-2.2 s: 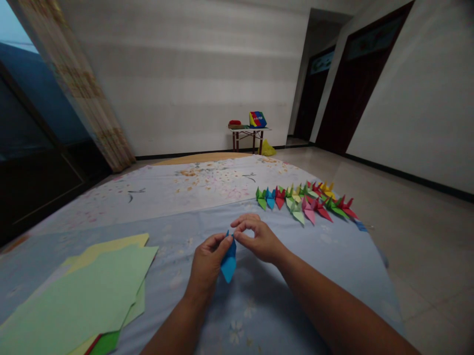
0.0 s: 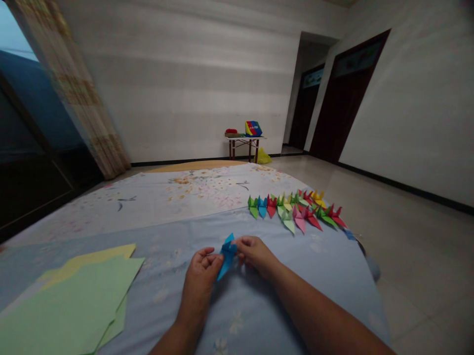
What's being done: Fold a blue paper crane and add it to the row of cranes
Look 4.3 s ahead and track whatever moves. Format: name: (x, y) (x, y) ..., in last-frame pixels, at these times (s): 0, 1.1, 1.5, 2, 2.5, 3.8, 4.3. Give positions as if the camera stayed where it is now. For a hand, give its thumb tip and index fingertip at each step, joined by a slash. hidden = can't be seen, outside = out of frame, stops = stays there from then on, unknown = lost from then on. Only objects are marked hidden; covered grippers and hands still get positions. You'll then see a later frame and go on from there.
left hand: (224, 253)/(214, 249) (228, 256)/(233, 254) (229, 258)/(233, 256) stops
right hand: (231, 240)/(233, 253) (226, 237)/(232, 244) stops

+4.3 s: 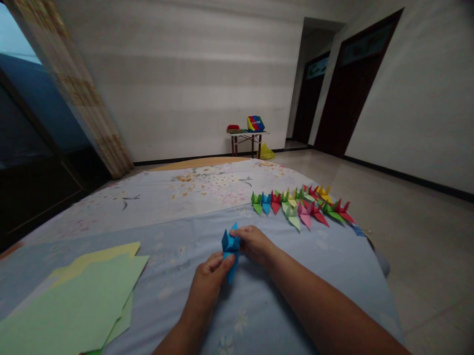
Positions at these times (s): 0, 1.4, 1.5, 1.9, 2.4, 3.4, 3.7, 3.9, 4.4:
left hand: (236, 256)/(239, 256) (223, 246)/(218, 242) (223, 247)/(220, 242) (225, 249)/(221, 245) (227, 250)/(224, 247) (218, 246)/(218, 244) stops
right hand: (230, 232)/(235, 242) (226, 231)/(231, 244) (227, 230)/(232, 244) (225, 234)/(232, 247) (223, 237)/(230, 250) (225, 234)/(225, 240) (225, 238)/(230, 248) (225, 238)/(231, 247) (227, 233)/(228, 239)

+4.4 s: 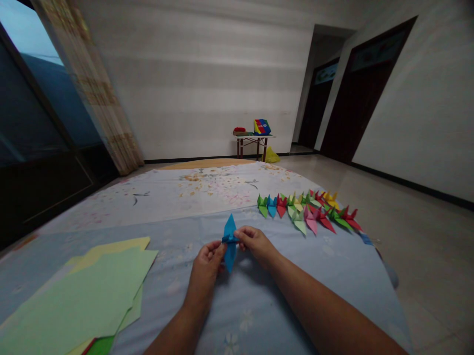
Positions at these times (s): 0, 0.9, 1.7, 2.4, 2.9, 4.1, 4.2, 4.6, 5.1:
blue paper crane: (230, 242) (226, 240) (272, 226) (280, 231) (301, 217) (310, 207) (310, 200) (295, 210) (294, 205)
left hand: (225, 243)/(224, 243) (229, 246)/(229, 253) (232, 246)/(235, 251) (234, 247)/(237, 253) (237, 248)/(237, 252) (238, 250)/(237, 255) stops
right hand: (235, 232)/(234, 239) (242, 223)/(237, 223) (273, 221)/(272, 221) (283, 225)/(279, 224) (303, 211)/(299, 210) (312, 203)/(308, 202) (313, 197)/(308, 195) (298, 206)/(296, 206) (298, 199)/(296, 199)

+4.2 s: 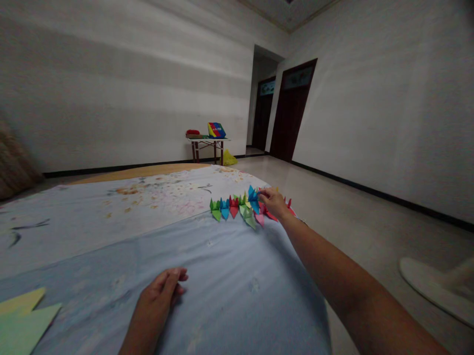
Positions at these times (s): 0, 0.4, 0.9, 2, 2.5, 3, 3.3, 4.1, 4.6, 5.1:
blue paper crane: (254, 200) (244, 211) (243, 207) (232, 204) (244, 204) (252, 218) stops
pale green paper crane: (248, 216) (248, 216) (248, 216) (236, 222) (235, 227) (235, 227) (235, 227) (243, 221) stops
right hand: (258, 196)/(255, 195) (248, 206)/(246, 207) (248, 200)/(247, 200) (238, 201)/(238, 203) (249, 197)/(248, 198) (255, 212)/(254, 212) (256, 207)/(251, 199) (247, 212)/(244, 212) (248, 213)/(246, 213) (238, 214)/(233, 211)

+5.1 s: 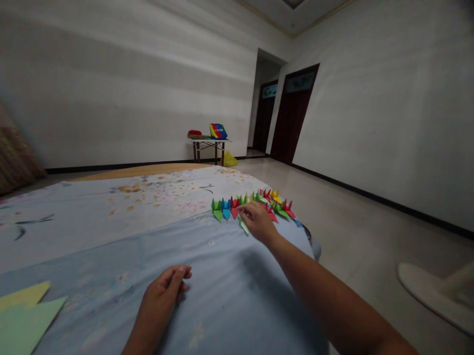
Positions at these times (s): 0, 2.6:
right hand: (240, 214)/(235, 211) (214, 275)/(209, 274)

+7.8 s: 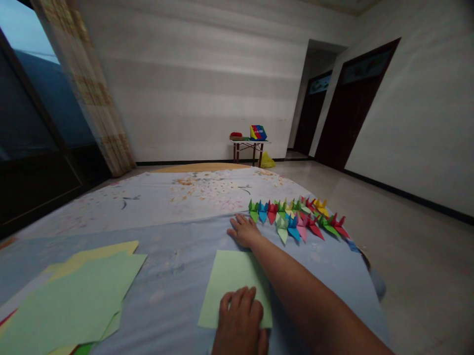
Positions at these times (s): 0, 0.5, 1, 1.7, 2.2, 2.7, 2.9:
light green paper sheet: (234, 286) (235, 285) (240, 279) (233, 275) stops
left hand: (262, 329)/(261, 311) (267, 331)/(264, 306) (260, 317)/(244, 283) (226, 328)/(229, 285) (212, 298)/(215, 303) (216, 281)/(213, 275) (215, 283)/(212, 268)
right hand: (227, 230)/(230, 219) (234, 237)/(235, 226) (243, 254)/(239, 249) (253, 314)/(242, 301) (258, 286)/(250, 285) (257, 269)/(259, 268) (257, 270)/(254, 261)

